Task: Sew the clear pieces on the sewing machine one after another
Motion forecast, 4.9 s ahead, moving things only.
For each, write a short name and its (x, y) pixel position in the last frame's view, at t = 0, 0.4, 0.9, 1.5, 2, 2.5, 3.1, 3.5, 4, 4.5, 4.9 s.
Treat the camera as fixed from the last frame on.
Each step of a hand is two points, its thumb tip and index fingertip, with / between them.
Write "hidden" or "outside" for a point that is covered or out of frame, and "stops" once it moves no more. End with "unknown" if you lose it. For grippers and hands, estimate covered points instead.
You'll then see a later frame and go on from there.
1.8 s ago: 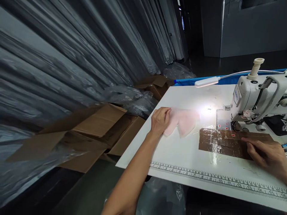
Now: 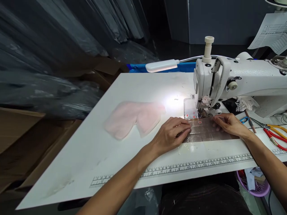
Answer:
sheer pale pink fabric piece: (205, 128) (208, 129) (201, 129) (188, 130) (190, 130) (188, 131) (189, 130) (189, 130) (192, 130) stops
left hand: (189, 128)/(192, 128) (194, 140)/(197, 131) (192, 130)/(193, 126) (184, 121)/(179, 114) (187, 126)/(179, 115) (187, 127)/(181, 115) (185, 127)/(181, 116) (186, 127)/(181, 116) (196, 125)/(196, 125) (198, 120)/(198, 117) (197, 120)/(197, 117)
right hand: (211, 117)/(213, 125) (211, 127)/(212, 125) (200, 124)/(204, 123) (202, 131)/(194, 125) (204, 127)/(196, 122) (202, 130)/(194, 124) (209, 127)/(198, 124) (206, 133)/(196, 133) (207, 134)/(196, 134) (206, 129)/(197, 127) (206, 129)/(197, 125)

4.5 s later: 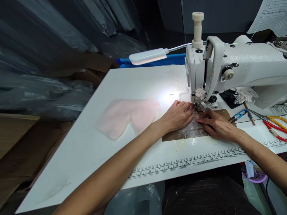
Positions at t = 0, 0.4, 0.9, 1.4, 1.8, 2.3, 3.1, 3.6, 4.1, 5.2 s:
sheer pale pink fabric piece: (189, 125) (190, 125) (190, 125) (190, 124) (190, 125) (191, 125) (190, 121) (189, 114) (192, 115) (191, 111)
left hand: (194, 115)/(195, 113) (194, 115)/(194, 112) (194, 117)/(195, 110) (193, 117)/(196, 109) (194, 117)/(195, 110) (195, 122)/(195, 120) (195, 118)/(194, 112) (185, 109)/(186, 102) (194, 125)/(196, 123) (193, 126)/(194, 126)
right hand: (204, 124)/(195, 122) (203, 124)/(194, 121) (203, 124)/(194, 120) (203, 123)/(194, 121) (203, 123)/(194, 121) (204, 123)/(195, 121) (203, 122)/(194, 118) (211, 111)/(203, 110) (207, 113)/(202, 114) (202, 119)/(195, 116)

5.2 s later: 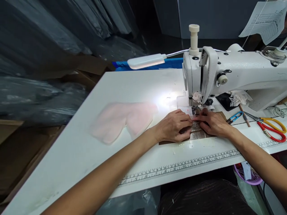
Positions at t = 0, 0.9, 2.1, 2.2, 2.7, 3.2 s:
sheer pale pink fabric piece: (188, 113) (184, 108) (180, 103) stops
left hand: (190, 128)/(191, 128) (189, 126)/(192, 118) (190, 124)/(192, 113) (189, 122)/(191, 111) (187, 117)/(191, 102) (187, 117)/(191, 106)
right hand: (199, 121)/(192, 119) (199, 122)/(191, 117) (203, 114)/(203, 116) (204, 114)/(203, 117) (205, 113)/(207, 118) (205, 113)/(203, 117)

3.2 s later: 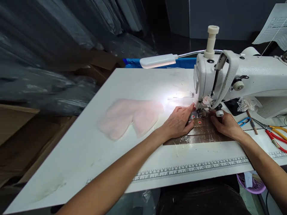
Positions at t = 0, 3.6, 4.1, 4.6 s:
sheer pale pink fabric piece: (186, 103) (185, 106) (188, 107) (191, 109)
left hand: (193, 119)/(198, 108) (184, 101)/(182, 98) (180, 101)/(179, 103) (192, 112)/(193, 112)

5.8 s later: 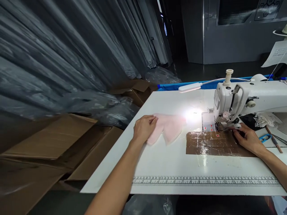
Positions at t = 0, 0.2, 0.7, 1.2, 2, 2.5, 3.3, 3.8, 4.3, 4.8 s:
sheer pale pink fabric piece: (165, 127) (164, 127) (168, 128) (217, 168) (216, 139) (211, 141) stops
left hand: (156, 119)/(156, 119) (153, 118)/(155, 118) (168, 121)/(170, 119) (214, 160)/(211, 156) (212, 136)/(211, 137) (208, 139)/(203, 131) (212, 138)/(202, 130) (208, 136)/(202, 130) (216, 138)/(215, 136) (215, 132)/(216, 128)
right hand: (233, 129)/(229, 132) (233, 129)/(229, 133) (232, 134)/(225, 134) (226, 175)/(212, 162) (219, 139)/(218, 137) (221, 140)/(213, 135) (225, 141)/(216, 138) (227, 147)/(217, 146) (227, 147)/(218, 146) (223, 141)/(214, 137)

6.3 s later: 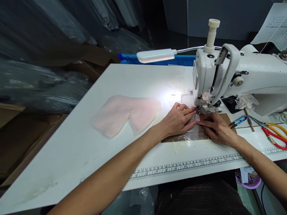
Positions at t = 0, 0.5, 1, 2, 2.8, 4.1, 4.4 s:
sheer pale pink fabric piece: (191, 128) (192, 128) (192, 128) (192, 125) (189, 117) (192, 117) (192, 116)
left hand: (195, 121)/(197, 114) (195, 121)/(198, 114) (196, 121)/(198, 114) (196, 120)/(196, 116) (188, 103)/(189, 103) (198, 126)/(197, 127) (198, 126)/(196, 127)
right hand: (204, 127)/(195, 123) (204, 127)/(195, 123) (204, 127)/(195, 123) (204, 126)/(195, 120) (208, 123)/(200, 117) (205, 121)/(196, 117) (205, 121)/(197, 118)

